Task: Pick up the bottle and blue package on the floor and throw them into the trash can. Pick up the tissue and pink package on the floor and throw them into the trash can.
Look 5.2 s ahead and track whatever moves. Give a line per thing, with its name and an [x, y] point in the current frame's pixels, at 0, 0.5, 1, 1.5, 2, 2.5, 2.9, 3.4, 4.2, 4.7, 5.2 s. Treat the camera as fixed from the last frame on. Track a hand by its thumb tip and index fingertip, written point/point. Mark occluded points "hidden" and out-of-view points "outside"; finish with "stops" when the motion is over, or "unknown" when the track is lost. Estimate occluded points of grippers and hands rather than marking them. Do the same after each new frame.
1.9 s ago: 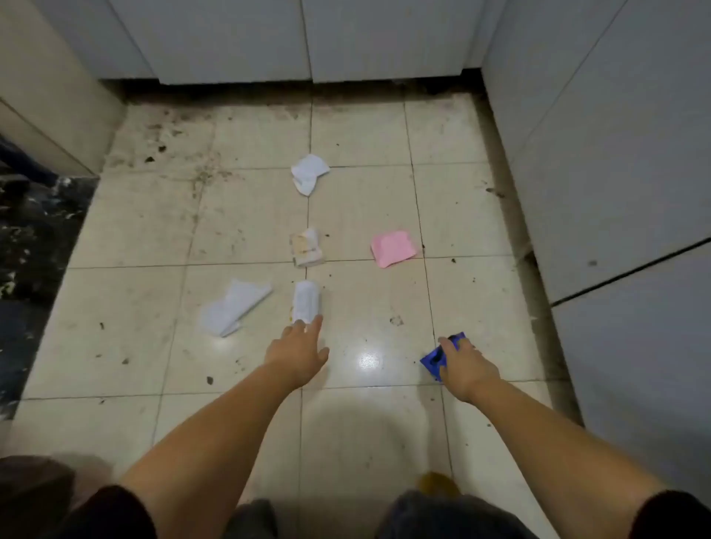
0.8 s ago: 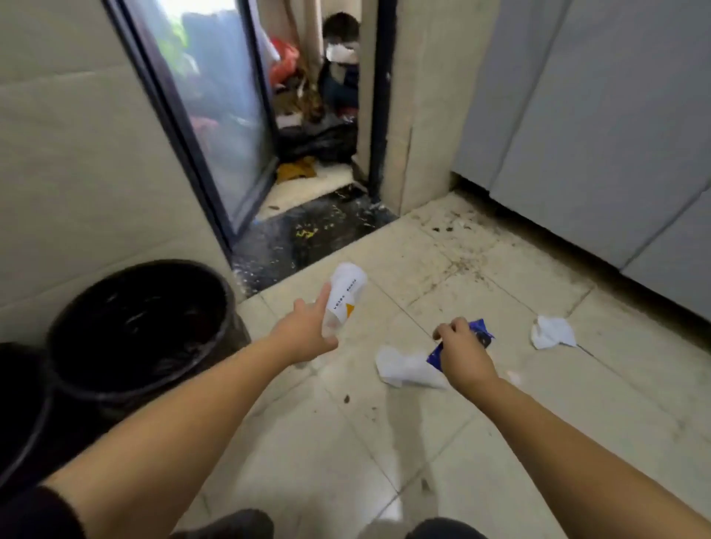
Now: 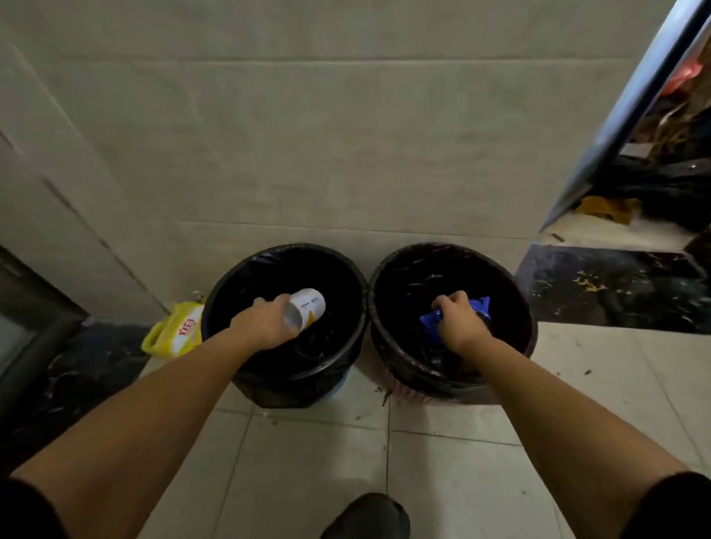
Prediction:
white bottle with orange mark: [302, 310] [291, 362] hidden hidden hidden hidden hidden hidden hidden hidden hidden
blue package: [455, 317] [448, 366] hidden hidden hidden hidden hidden hidden hidden hidden hidden
long white tissue: outside outside outside outside outside outside outside outside outside outside [456, 328]
crumpled white tissue: outside outside outside outside outside outside outside outside outside outside [488, 275]
beige and white wrapper: outside outside outside outside outside outside outside outside outside outside [538, 318]
pink package: outside outside outside outside outside outside outside outside outside outside [595, 300]
left hand: [305, 321]/[287, 294] [298, 349]/[286, 332] [560, 331]/[540, 294] outside outside outside outside outside outside outside [465, 280]/[469, 291]
right hand: [445, 322]/[436, 307] [454, 325]/[451, 320] outside outside outside outside outside outside outside outside [562, 309]/[566, 290]

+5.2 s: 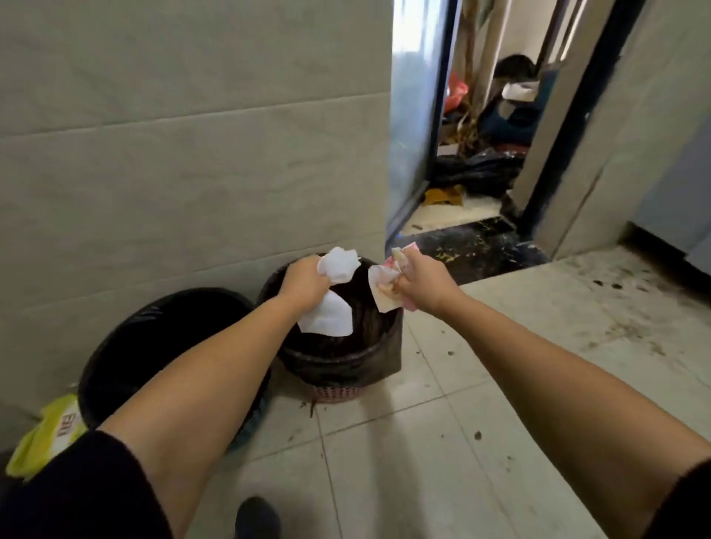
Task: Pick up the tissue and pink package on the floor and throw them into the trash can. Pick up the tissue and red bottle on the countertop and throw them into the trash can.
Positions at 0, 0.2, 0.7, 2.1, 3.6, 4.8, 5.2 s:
long white tissue: [328, 315] [307, 341] [337, 338] stops
crumpled white tissue: [339, 264] [320, 303] [324, 344] stops
beige and white wrapper: [384, 286] [337, 318] hidden hidden hidden hidden hidden
pink package: [405, 258] [359, 293] [361, 349] stops
flat white tissue: hidden hidden hidden hidden hidden [194, 31] [281, 263]
red bottle: hidden hidden hidden hidden hidden outside [392, 223]
left hand: [325, 274]/[332, 282] [302, 311]/[300, 311] [314, 268]/[308, 251] unknown
right hand: [395, 273]/[396, 259] [346, 315]/[347, 301] [381, 269]/[400, 265] unknown

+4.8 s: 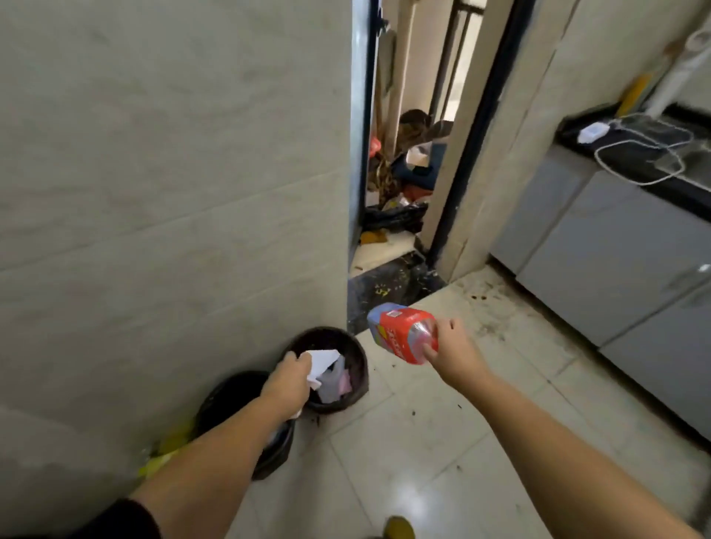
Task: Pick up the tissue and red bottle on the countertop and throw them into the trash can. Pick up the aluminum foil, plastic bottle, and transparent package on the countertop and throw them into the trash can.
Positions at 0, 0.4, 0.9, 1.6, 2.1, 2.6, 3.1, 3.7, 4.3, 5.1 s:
flat white tissue: [319, 365] [313, 379] [324, 377] stops
red bottle: [402, 332] [364, 349] [375, 346] [258, 401] [259, 423] [265, 421] stops
left hand: [306, 382]/[302, 370] [306, 382]/[307, 378] [335, 381]/[323, 376] [266, 461]/[263, 455] [262, 475]/[262, 461] [207, 417]/[199, 402] [291, 332]/[284, 314] outside outside outside
right hand: [424, 346]/[435, 332] [377, 363]/[387, 357] [388, 363]/[395, 360] [276, 404]/[280, 396] [272, 427]/[274, 419] [250, 366]/[257, 361] [344, 316]/[350, 309] outside outside outside

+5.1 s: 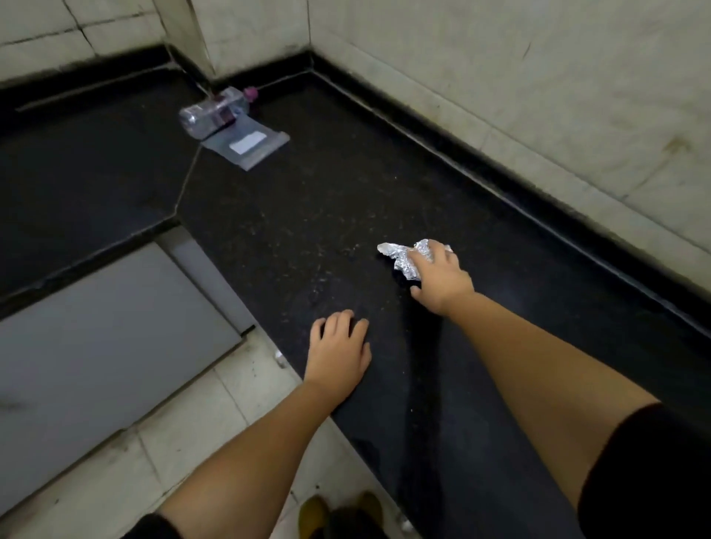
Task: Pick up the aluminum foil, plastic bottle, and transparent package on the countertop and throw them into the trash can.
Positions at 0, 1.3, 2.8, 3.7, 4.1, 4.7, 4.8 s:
crumpled aluminum foil: [412, 258] [212, 127] [154, 151] outside hidden outside outside
clear bottle with pink cap: [216, 111] [208, 97] [73, 147] hidden hidden hidden hidden
transparent plastic package: [247, 142] [247, 142] [148, 130] outside hidden outside outside
left hand: [365, 350]/[360, 339] [190, 123]/[192, 114] [86, 173]/[60, 164] unknown
right hand: [417, 287]/[411, 253] [216, 126]/[228, 135] [173, 139]/[175, 142] outside unknown

